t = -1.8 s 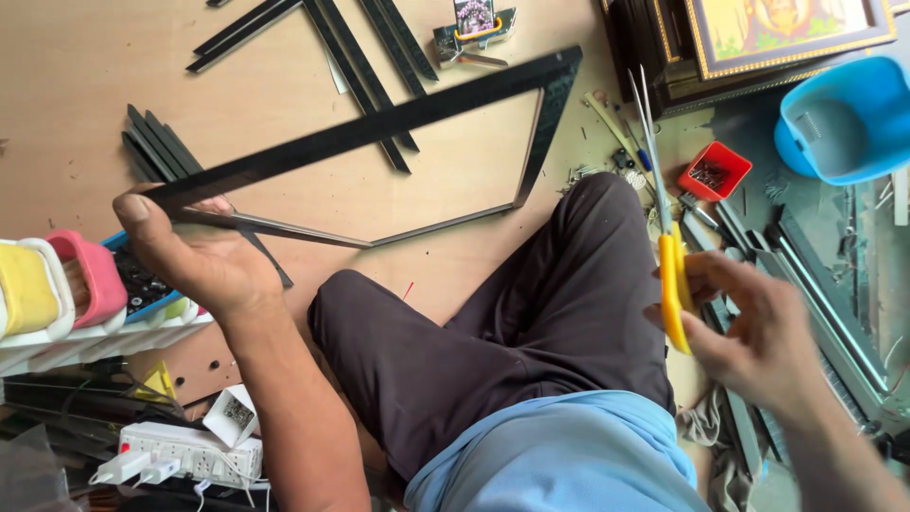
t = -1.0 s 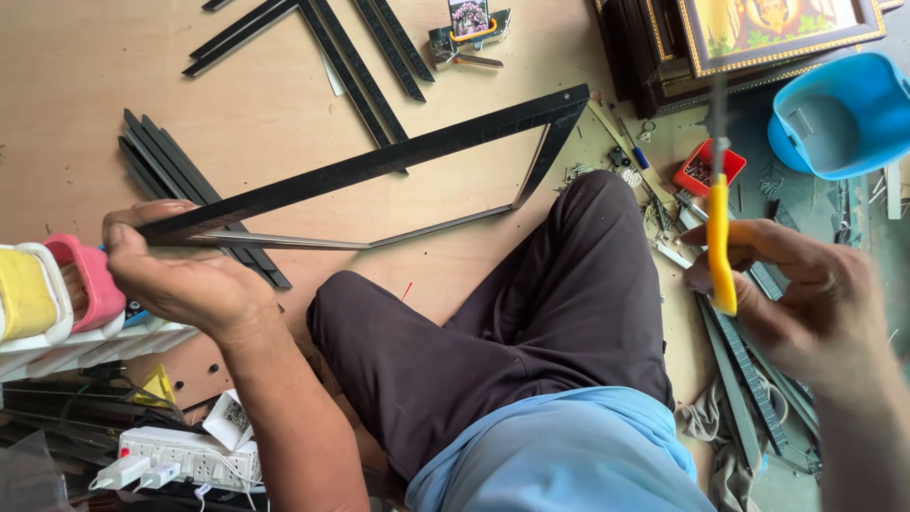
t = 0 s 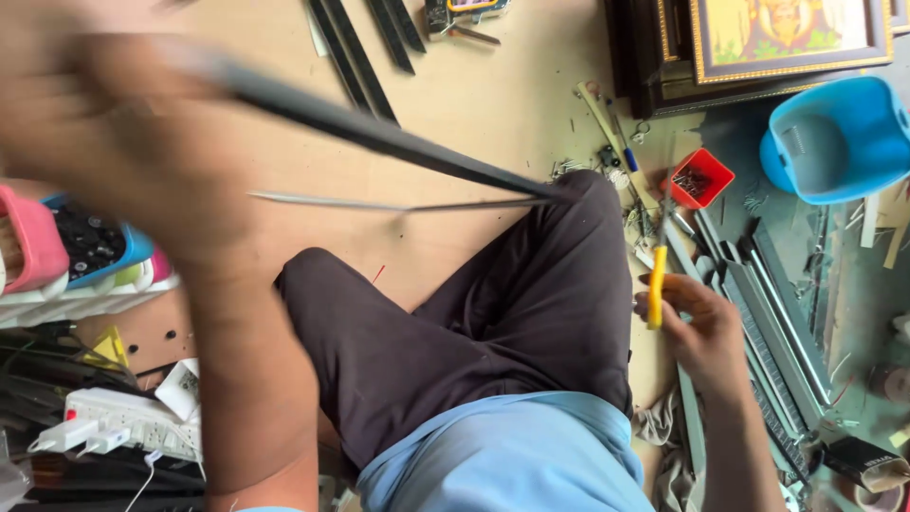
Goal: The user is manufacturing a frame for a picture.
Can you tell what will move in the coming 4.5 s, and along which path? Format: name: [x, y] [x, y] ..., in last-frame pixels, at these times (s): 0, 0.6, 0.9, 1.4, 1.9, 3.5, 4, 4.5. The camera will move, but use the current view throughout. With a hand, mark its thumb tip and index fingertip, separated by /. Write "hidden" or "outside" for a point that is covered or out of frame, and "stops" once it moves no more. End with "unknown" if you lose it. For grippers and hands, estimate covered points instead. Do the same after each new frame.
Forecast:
black rectangular picture frame: [355, 131] [375, 199] [371, 194] [397, 173] [342, 104] hidden hidden hidden
yellow-handled scissors: [660, 253] [637, 245] [618, 242] [651, 237] [661, 357] [620, 422] hidden hidden
left hand: [190, 61]/[186, 39] [110, 204]/[162, 207] [110, 200]/[164, 204] [234, 155]/[223, 133] [333, 125]/[301, 112] [237, 294]/[234, 281] [218, 456]/[175, 476] [261, 464]/outside
right hand: [652, 302]/[649, 283] [634, 310]/[641, 276] [610, 310]/[629, 282] [636, 290]/[638, 274] [654, 398]/[679, 388] unknown

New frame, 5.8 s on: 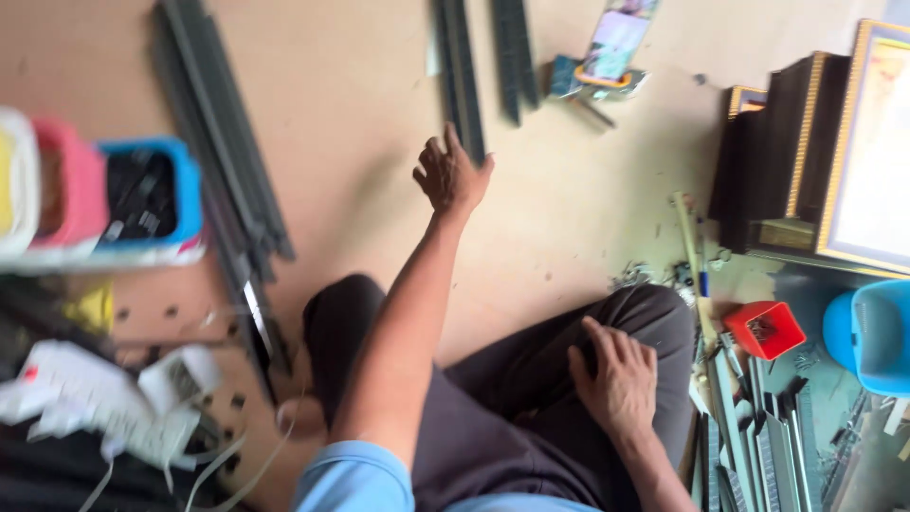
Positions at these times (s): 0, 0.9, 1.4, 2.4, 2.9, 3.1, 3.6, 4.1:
black L-shaped frame half: [449, 71] [464, 301] [454, 365] [185, 224] [267, 268] [315, 295] [526, 410] [452, 235]
black L-shaped frame half: [466, 71] [482, 304] [477, 374] [673, 349] [550, 283] [476, 238] [543, 299] [481, 259]
white paper strip: [434, 50] [434, 50] [434, 50] [434, 50] [429, 198] [399, 167] stops
left hand: [491, 164]/[446, 127] [425, 455]/[415, 400] [367, 500]/[368, 446] [71, 351]/[73, 323] unknown
right hand: [576, 351]/[592, 318] [580, 251]/[599, 230] [536, 252]/[550, 227] [860, 379]/[884, 368] [674, 330]/[688, 313] [581, 290]/[602, 285] [629, 307]/[644, 290] [650, 322]/[664, 309]

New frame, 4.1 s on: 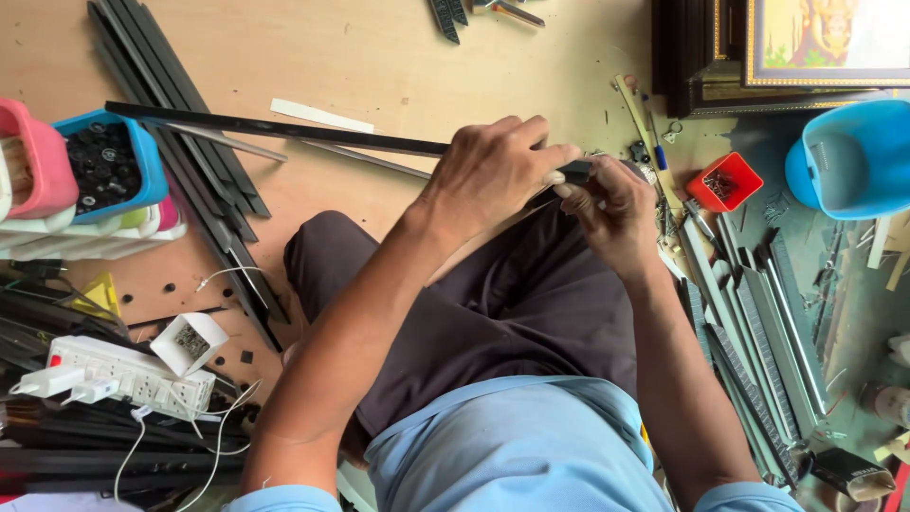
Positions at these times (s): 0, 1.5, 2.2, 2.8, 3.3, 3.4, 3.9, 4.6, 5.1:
black L-shaped frame half: [341, 138] [343, 112] [350, 106] [356, 106] [355, 103] [353, 104] [347, 111] [349, 112] [351, 102]
black L-shaped frame half: [391, 166] [367, 180] [391, 176] [399, 175] [405, 169] [403, 169] [394, 178] stops
left hand: [551, 168]/[573, 151] [579, 163]/[584, 150] [581, 161]/[586, 137] [579, 164]/[580, 140] [583, 165]/[586, 143] [584, 165]/[585, 143] [589, 165]/[580, 143] [572, 158]/[571, 132] [576, 159]/[566, 126]
right hand: [554, 187]/[565, 172] [564, 170]/[566, 163] [615, 144]/[575, 151] [620, 146]/[576, 156] [613, 148]/[573, 154] [612, 147]/[573, 154] [619, 146]/[579, 153] [598, 150]/[597, 128] [587, 147]/[592, 132]

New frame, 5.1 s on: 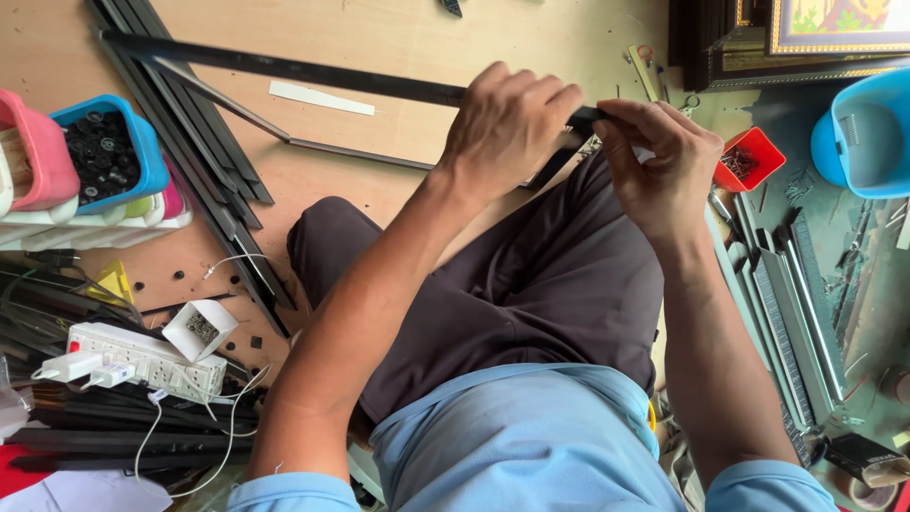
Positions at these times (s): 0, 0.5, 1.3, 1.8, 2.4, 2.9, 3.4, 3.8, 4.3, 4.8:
black L-shaped frame half: [348, 80] [346, 70] [350, 77] [376, 77] [352, 76] [342, 75] [342, 81] [329, 85] [376, 88] [349, 85]
black L-shaped frame half: [401, 162] [400, 165] [405, 164] [374, 174] [397, 165] [394, 163] [394, 162] [393, 157] [421, 143] [417, 144]
left hand: [587, 135]/[576, 99] [604, 122]/[546, 107] [612, 131]/[547, 118] [575, 110]/[548, 113] [610, 137]/[546, 118] [622, 139]/[547, 120] [613, 142]/[543, 128] [608, 134]/[541, 125] [609, 121]/[540, 131] [607, 125]/[535, 133]
right hand: [598, 121]/[604, 104] [598, 111]/[604, 95] [584, 126]/[595, 108] [574, 131]/[588, 103] [617, 110]/[580, 114] [606, 110]/[592, 104] [588, 129]/[603, 119] [670, 121]/[656, 105] [770, 160]/[764, 152] [733, 170]/[730, 160]

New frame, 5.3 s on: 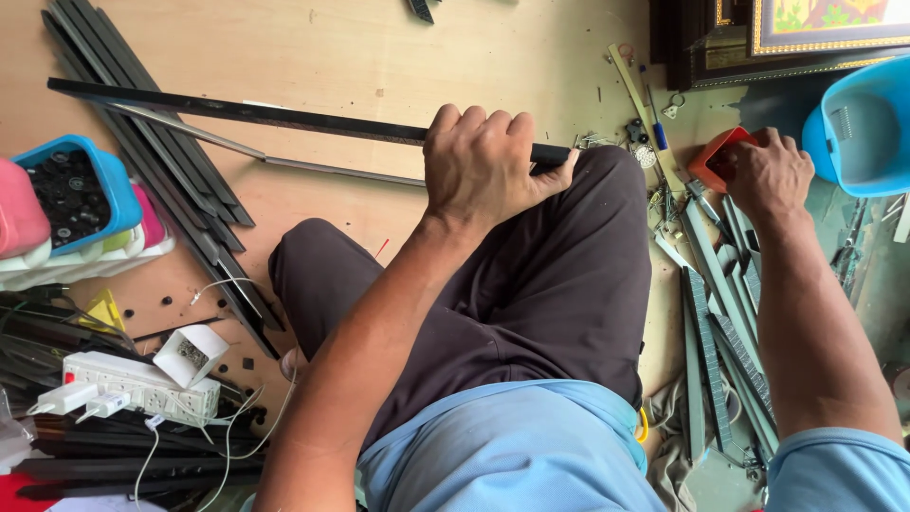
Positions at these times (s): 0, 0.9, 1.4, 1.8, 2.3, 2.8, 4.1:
black L-shaped frame half: [377, 176] [368, 178] [373, 178] [374, 180] [377, 174] [375, 178] [351, 182]
right hand: [724, 167]/[726, 157] [726, 176]/[735, 162] [720, 175]/[732, 154] [722, 167]/[735, 166] [763, 161]/[765, 165] [719, 178]/[732, 185] [562, 134]/[563, 141]

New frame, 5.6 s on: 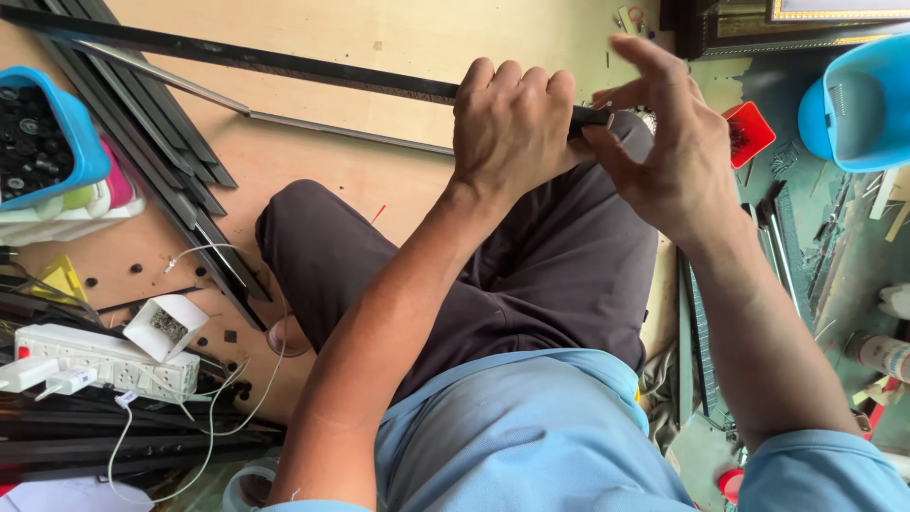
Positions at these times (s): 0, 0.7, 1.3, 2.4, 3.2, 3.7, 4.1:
black L-shaped frame half: [306, 68] [332, 66] [313, 65] [382, 62] [353, 67] [339, 77] [347, 78]
black L-shaped frame half: [373, 138] [363, 129] [368, 145] [353, 134] [356, 143] [361, 151] [367, 153]
wooden-handled hammer: hidden hidden [786, 219] hidden [853, 150] [690, 144] [707, 156]
small nail: [603, 108] [604, 98] [601, 97] hidden hidden [593, 125] [594, 121]
left hand: [620, 125]/[542, 118] [613, 106]/[539, 94] [616, 107]/[543, 109] [622, 115]/[545, 111] [614, 111]/[536, 118] [618, 117]/[540, 118] [625, 122]/[543, 115]
right hand: [593, 134]/[628, 46] [617, 303]/[642, 281] [769, 254]/[781, 210] [715, 192]/[717, 151] [790, 206]/[781, 182] [739, 208]/[723, 162] [713, 202]/[708, 153]

